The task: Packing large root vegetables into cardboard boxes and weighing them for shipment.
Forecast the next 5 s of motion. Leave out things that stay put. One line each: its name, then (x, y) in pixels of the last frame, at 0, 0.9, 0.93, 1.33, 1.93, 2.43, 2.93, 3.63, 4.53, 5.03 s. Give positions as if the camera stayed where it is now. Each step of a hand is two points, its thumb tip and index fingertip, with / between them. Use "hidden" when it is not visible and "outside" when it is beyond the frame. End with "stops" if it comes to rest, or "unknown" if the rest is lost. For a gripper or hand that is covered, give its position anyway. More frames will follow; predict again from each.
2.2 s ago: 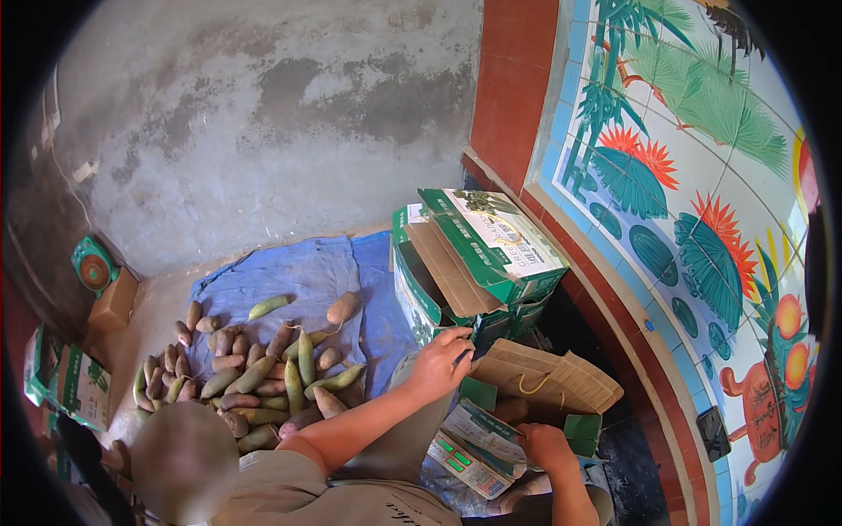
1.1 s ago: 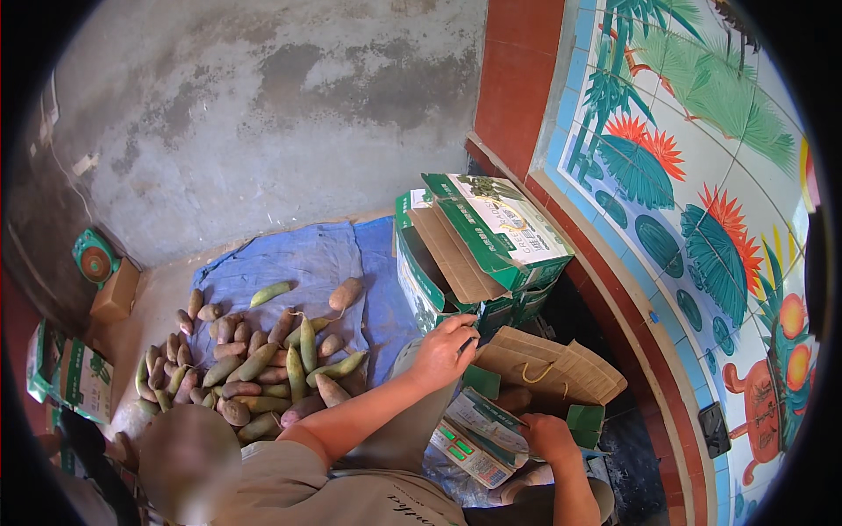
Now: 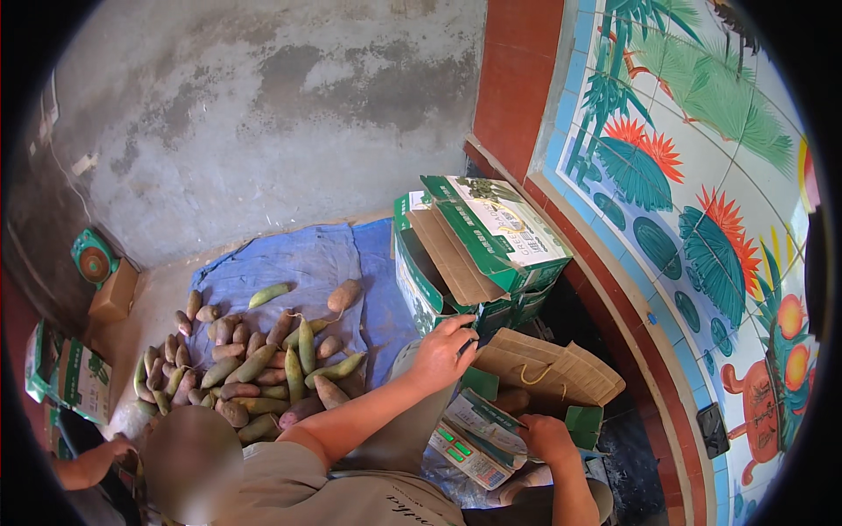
right hand: (519, 431)/(522, 424) (510, 429)/(513, 424) (509, 429)/(513, 424) (506, 427)/(507, 423) (510, 426)/(505, 424) (506, 426)/(505, 424) (511, 427)/(510, 426) (530, 429)/(530, 420) (538, 420)/(538, 413) (535, 422)/(536, 414)

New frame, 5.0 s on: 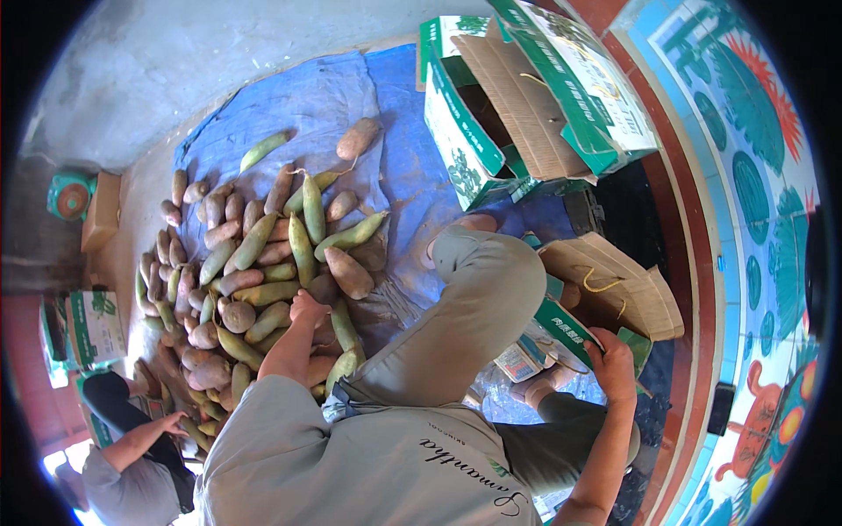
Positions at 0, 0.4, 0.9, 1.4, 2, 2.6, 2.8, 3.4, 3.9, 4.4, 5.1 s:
large purple-red root vegetable: (321, 291) (336, 264) (617, 288) (593, 318) (586, 314) stops
left hand: (327, 311)/(302, 296) (314, 259)/(314, 262) (581, 270)/(569, 210) (586, 317)/(607, 282) (435, 168)/(433, 156) (335, 252)/(339, 248) (340, 244)/(345, 239) (346, 229)/(348, 220) (340, 250)/(336, 244) (334, 272)/(326, 268) (322, 299)/(314, 293)
right hand: (591, 344)/(593, 332) (573, 358)/(574, 347) (571, 359)/(573, 345) (573, 355)/(571, 348) (563, 368)/(566, 355) (565, 378)/(564, 365) (563, 382)/(564, 366) (562, 386)/(566, 366) (571, 376)/(580, 356) (575, 369)/(587, 349) (583, 367)/(592, 350)

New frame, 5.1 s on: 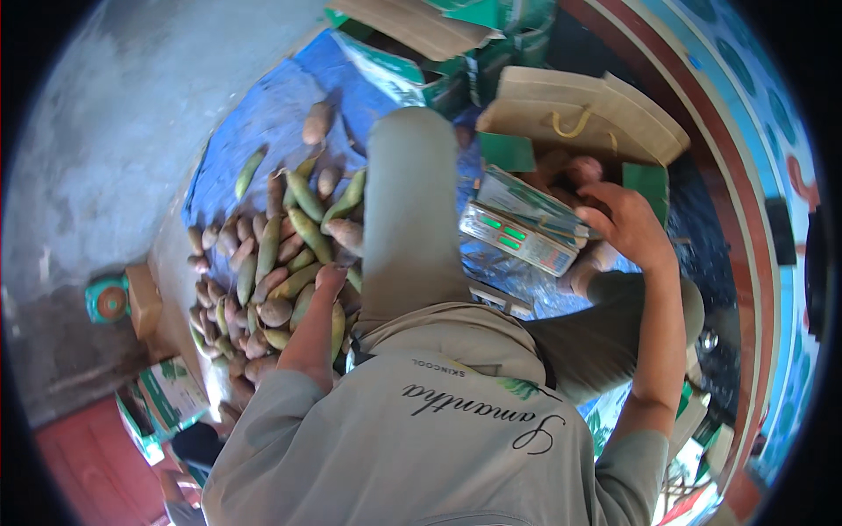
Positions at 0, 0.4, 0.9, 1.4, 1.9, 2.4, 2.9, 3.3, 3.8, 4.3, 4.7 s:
long green radish: (303, 305) (303, 305) (303, 305) (303, 305) (303, 305) (303, 305) (303, 305) (303, 305) (303, 305) (303, 294) (303, 284)
left hand: (348, 269)/(341, 268) (340, 296)/(332, 288) (341, 325)/(331, 318) (325, 326)/(317, 318) (334, 349)/(330, 338) (321, 353)/(318, 342) (314, 352)/(310, 339) (322, 343)/(318, 330) (322, 291)/(309, 279) (322, 265)/(307, 258) (322, 261)/(307, 252)
right hand: (583, 213)/(590, 195) (592, 211)/(594, 191) (597, 174)/(599, 163) (612, 171)/(612, 160) (613, 178)/(612, 167) (602, 178)/(601, 171) (599, 173)/(598, 170) (597, 171)/(596, 166) (603, 177)/(602, 171) (611, 185)/(609, 176) (613, 188)/(612, 179)

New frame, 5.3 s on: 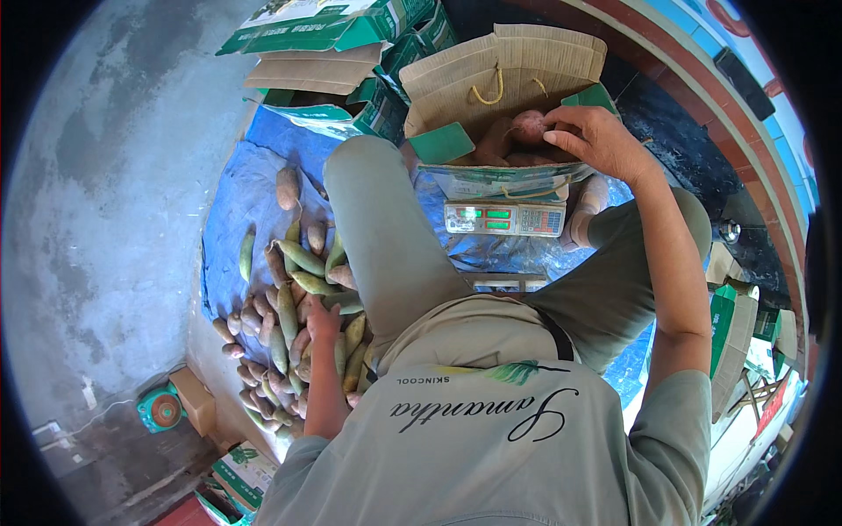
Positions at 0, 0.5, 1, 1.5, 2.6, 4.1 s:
long green radish: (320, 320) (253, 182) (438, 88) (483, 122) (489, 117) (489, 117)
left hand: (338, 306)/(319, 295) (242, 224)/(215, 216) (425, 108)/(413, 65) (477, 123)/(480, 95) (309, 198)/(305, 192) (362, 302)/(361, 299)
right hand: (551, 137)/(549, 125) (561, 159)/(565, 155) (560, 172)/(564, 165) (556, 173)/(561, 162) (551, 159)/(549, 143) (545, 156)/(541, 137)

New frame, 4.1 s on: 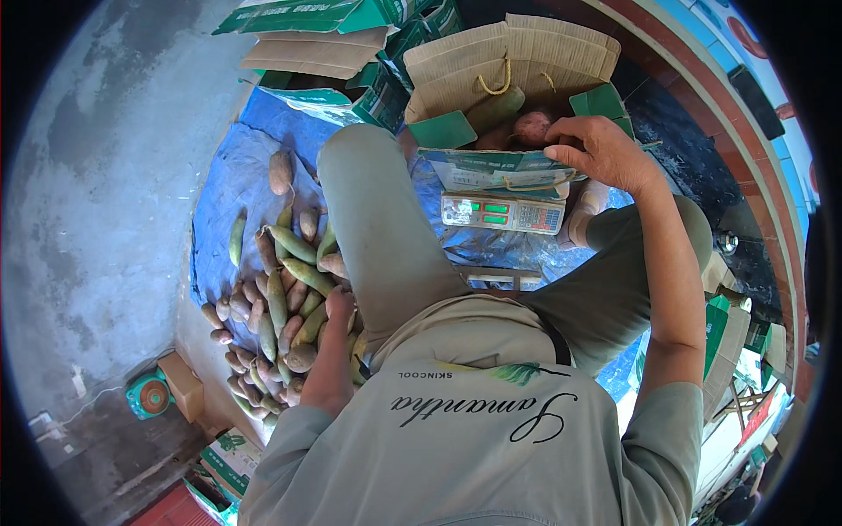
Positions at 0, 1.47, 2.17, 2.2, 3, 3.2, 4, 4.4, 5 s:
left hand: (351, 292)/(350, 289) (374, 292)/(372, 284) (384, 284)/(384, 273) (384, 284)/(383, 274) (373, 279)/(374, 269) (368, 289)/(367, 278) (390, 310)/(368, 284) (386, 312)/(363, 299) (378, 311)/(364, 297)

